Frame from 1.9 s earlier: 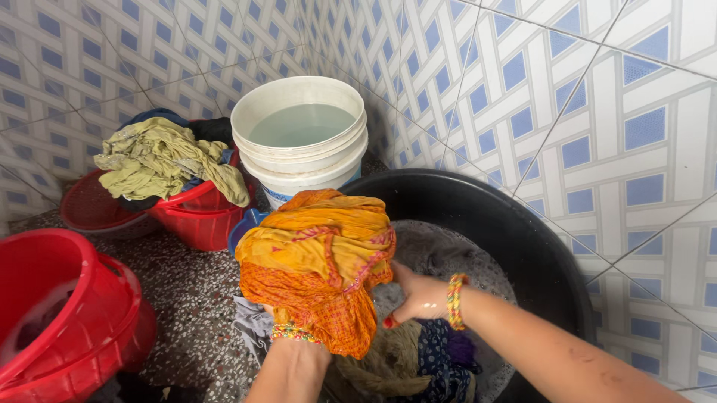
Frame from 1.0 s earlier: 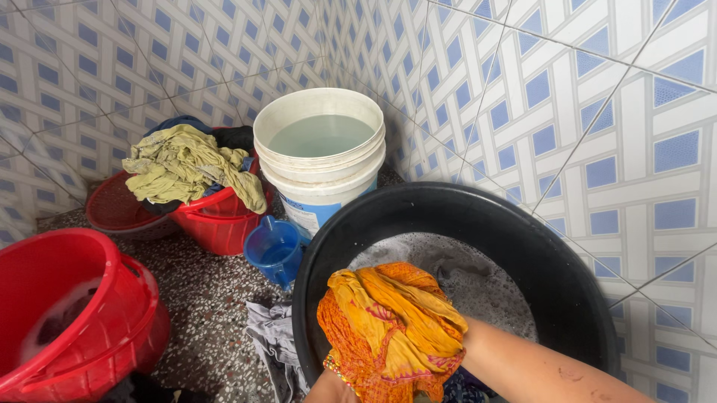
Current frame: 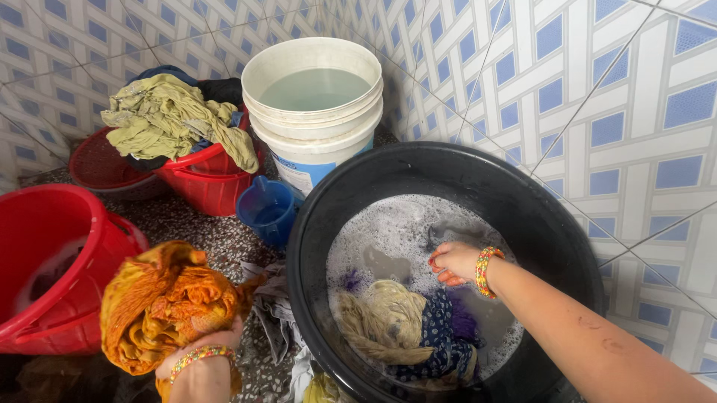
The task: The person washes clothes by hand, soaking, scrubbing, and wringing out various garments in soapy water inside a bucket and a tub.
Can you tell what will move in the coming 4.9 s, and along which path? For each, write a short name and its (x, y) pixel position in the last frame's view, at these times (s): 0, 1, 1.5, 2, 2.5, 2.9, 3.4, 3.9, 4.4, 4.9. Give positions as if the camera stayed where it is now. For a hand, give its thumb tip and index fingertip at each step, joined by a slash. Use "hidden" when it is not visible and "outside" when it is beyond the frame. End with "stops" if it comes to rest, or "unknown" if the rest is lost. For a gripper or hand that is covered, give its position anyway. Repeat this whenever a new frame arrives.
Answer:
orange patterned garment: (168, 308) (223, 304) stops
purple, cream and blue patterned garment: (412, 330) (444, 281) (434, 262) (443, 265) (409, 260) (442, 263) (441, 260) (421, 265) (413, 266) (415, 276)
left hand: (182, 287)/(204, 267) (360, 270)/(358, 270) (368, 315)/(365, 303) (370, 303)/(363, 286) (357, 323)/(362, 284) (362, 320)/(366, 300) (376, 268)/(367, 238) (375, 278)/(363, 261) (354, 236)/(350, 234) (366, 319)/(368, 307)
right hand: (434, 262)/(429, 263) (513, 223)/(511, 216) (424, 308)/(402, 286) (422, 279)/(425, 265) (389, 225)/(383, 211) (492, 211)/(497, 201) (429, 305)/(408, 281) (417, 268)/(419, 256) (467, 306)/(461, 292) (420, 304)/(422, 301)

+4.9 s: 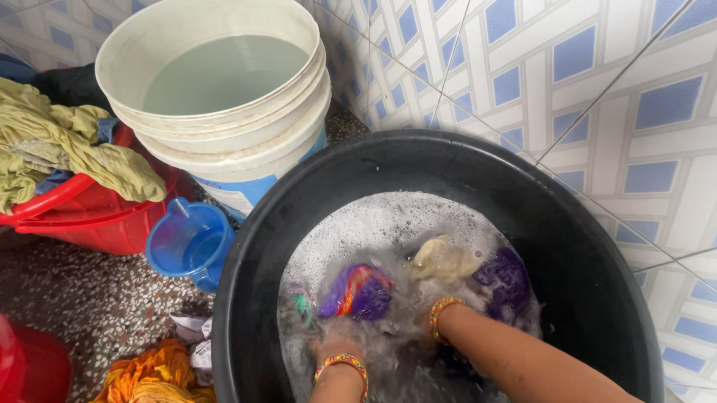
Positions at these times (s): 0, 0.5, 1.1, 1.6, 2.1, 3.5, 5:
purple, cream and blue patterned garment: (409, 289) (402, 287) (411, 286) (418, 334) (438, 325) hidden hidden
bunch of black cloth items: hidden hidden hidden hidden hidden outside (45, 302)
red plastic bucket with soaking clothes: (28, 364) (28, 364) (28, 364) (28, 364) (28, 364) (114, 285) (60, 278)
left hand: (356, 356)/(358, 335) (350, 269)/(338, 255) (380, 303)/(367, 252) (361, 321)/(356, 299) (350, 330)/(349, 307) outside (61, 322)/(63, 326)
right hand: (418, 318)/(420, 310) (427, 294)/(451, 276) (418, 320)/(423, 287) (417, 310)/(413, 286) (368, 350)/(374, 322) (128, 339)/(135, 333) outside

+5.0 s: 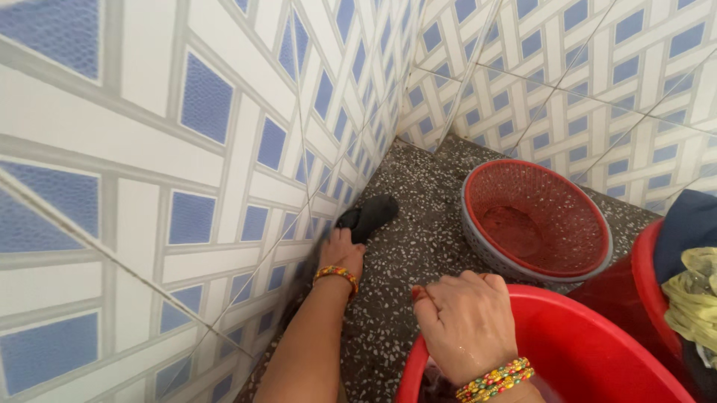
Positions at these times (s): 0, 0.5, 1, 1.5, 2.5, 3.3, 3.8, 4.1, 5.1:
bunch of black cloth items: (361, 221) (357, 232) (325, 274) outside outside hidden hidden hidden hidden
red plastic bucket with soaking clothes: (543, 358) (544, 360) (542, 390) (446, 339) stops
left hand: (359, 248)/(350, 245) (349, 252)/(351, 254) (312, 231)/(304, 238) (371, 264)/(374, 296) outside outside outside outside outside
right hand: (421, 296)/(432, 315) (413, 285)/(421, 303) (403, 277)/(415, 296) outside/(490, 391) outside outside outside outside unknown

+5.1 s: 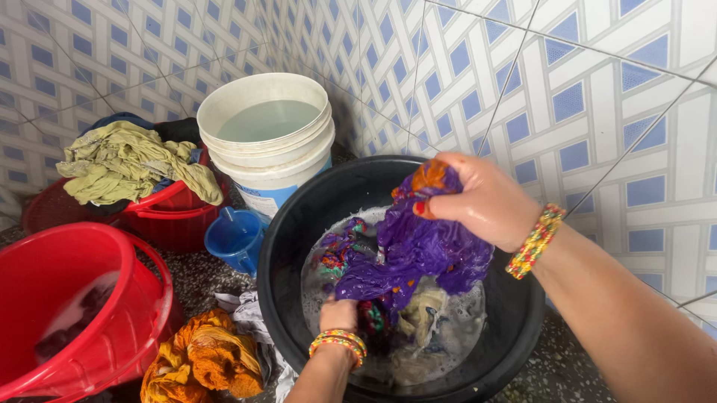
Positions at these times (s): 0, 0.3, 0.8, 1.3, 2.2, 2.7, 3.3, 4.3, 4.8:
purple, cream and blue patterned garment: (409, 255) (372, 281) (369, 236) (381, 247) (354, 287) (361, 291) (367, 282) (402, 267) (409, 298)
left hand: (361, 295)/(348, 291) (348, 266)/(343, 254) (354, 211)/(351, 185) (311, 230)/(320, 227) (323, 252)/(335, 254) (326, 311)/(325, 294) (339, 317)/(339, 299) (433, 285)/(370, 212) (402, 328)/(416, 295)
right hand: (426, 210)/(417, 194) (416, 294)/(410, 280) (378, 333)/(363, 285) (421, 226)/(409, 208) (363, 299)/(378, 287) (401, 334)/(357, 313) (393, 321)/(373, 311) (408, 238)/(388, 201) (415, 280)/(372, 250)

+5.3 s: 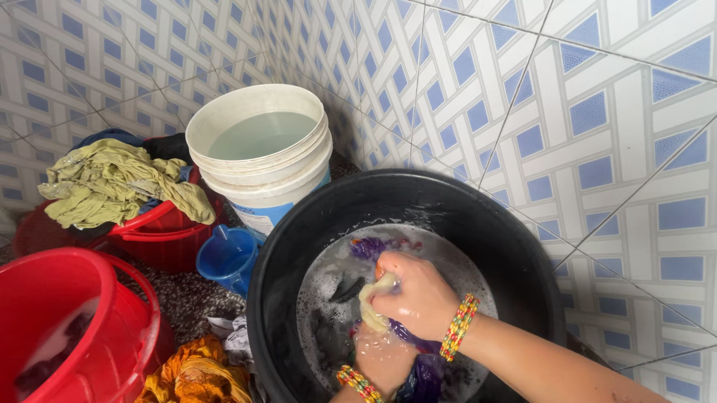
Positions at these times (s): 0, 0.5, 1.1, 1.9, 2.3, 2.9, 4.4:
purple, cream and blue patterned garment: (394, 325) (322, 276) (356, 270) (353, 244) (312, 260) (305, 245) (323, 299)
left hand: (428, 332)/(415, 296) (342, 268)/(326, 248) (357, 262)/(370, 251) (420, 326)/(405, 301) (356, 270)/(353, 259) (336, 266)/(331, 225) (337, 300)/(336, 299)
right hand: (376, 300)/(384, 282) (353, 347)/(372, 270) (377, 329)/(357, 295) (358, 277)/(353, 243) (349, 341)/(366, 255) (401, 247)/(392, 247) (402, 377)/(382, 347)

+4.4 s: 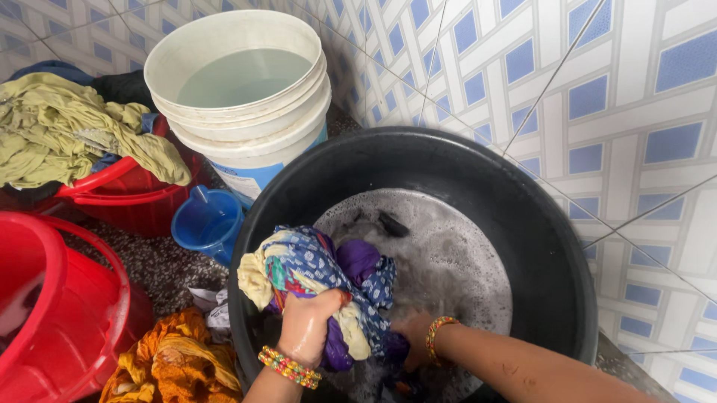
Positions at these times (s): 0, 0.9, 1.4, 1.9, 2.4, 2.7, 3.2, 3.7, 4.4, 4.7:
purple, cream and blue patterned garment: (323, 285) (382, 355) outside outside outside outside stops
bunch of black cloth items: outside outside outside outside outside outside (300, 379) (296, 385) outside outside
left hand: (342, 295)/(342, 293) (324, 280)/(371, 276) (251, 277)/(314, 259) (163, 324)/(205, 319) (225, 341)/(207, 376) (279, 289)/(237, 289) (276, 305)/(236, 285) (265, 291)/(239, 282) (274, 296)/(236, 287) (267, 278)/(230, 270)
right hand: (409, 372)/(386, 336) (432, 252)/(406, 249) (399, 231)/(374, 236) (312, 338)/(290, 298) (387, 333)/(386, 320) (394, 327)/(403, 320) (304, 322)/(309, 328) (296, 341)/(288, 330) (336, 300)/(329, 302) (419, 279)/(438, 263)

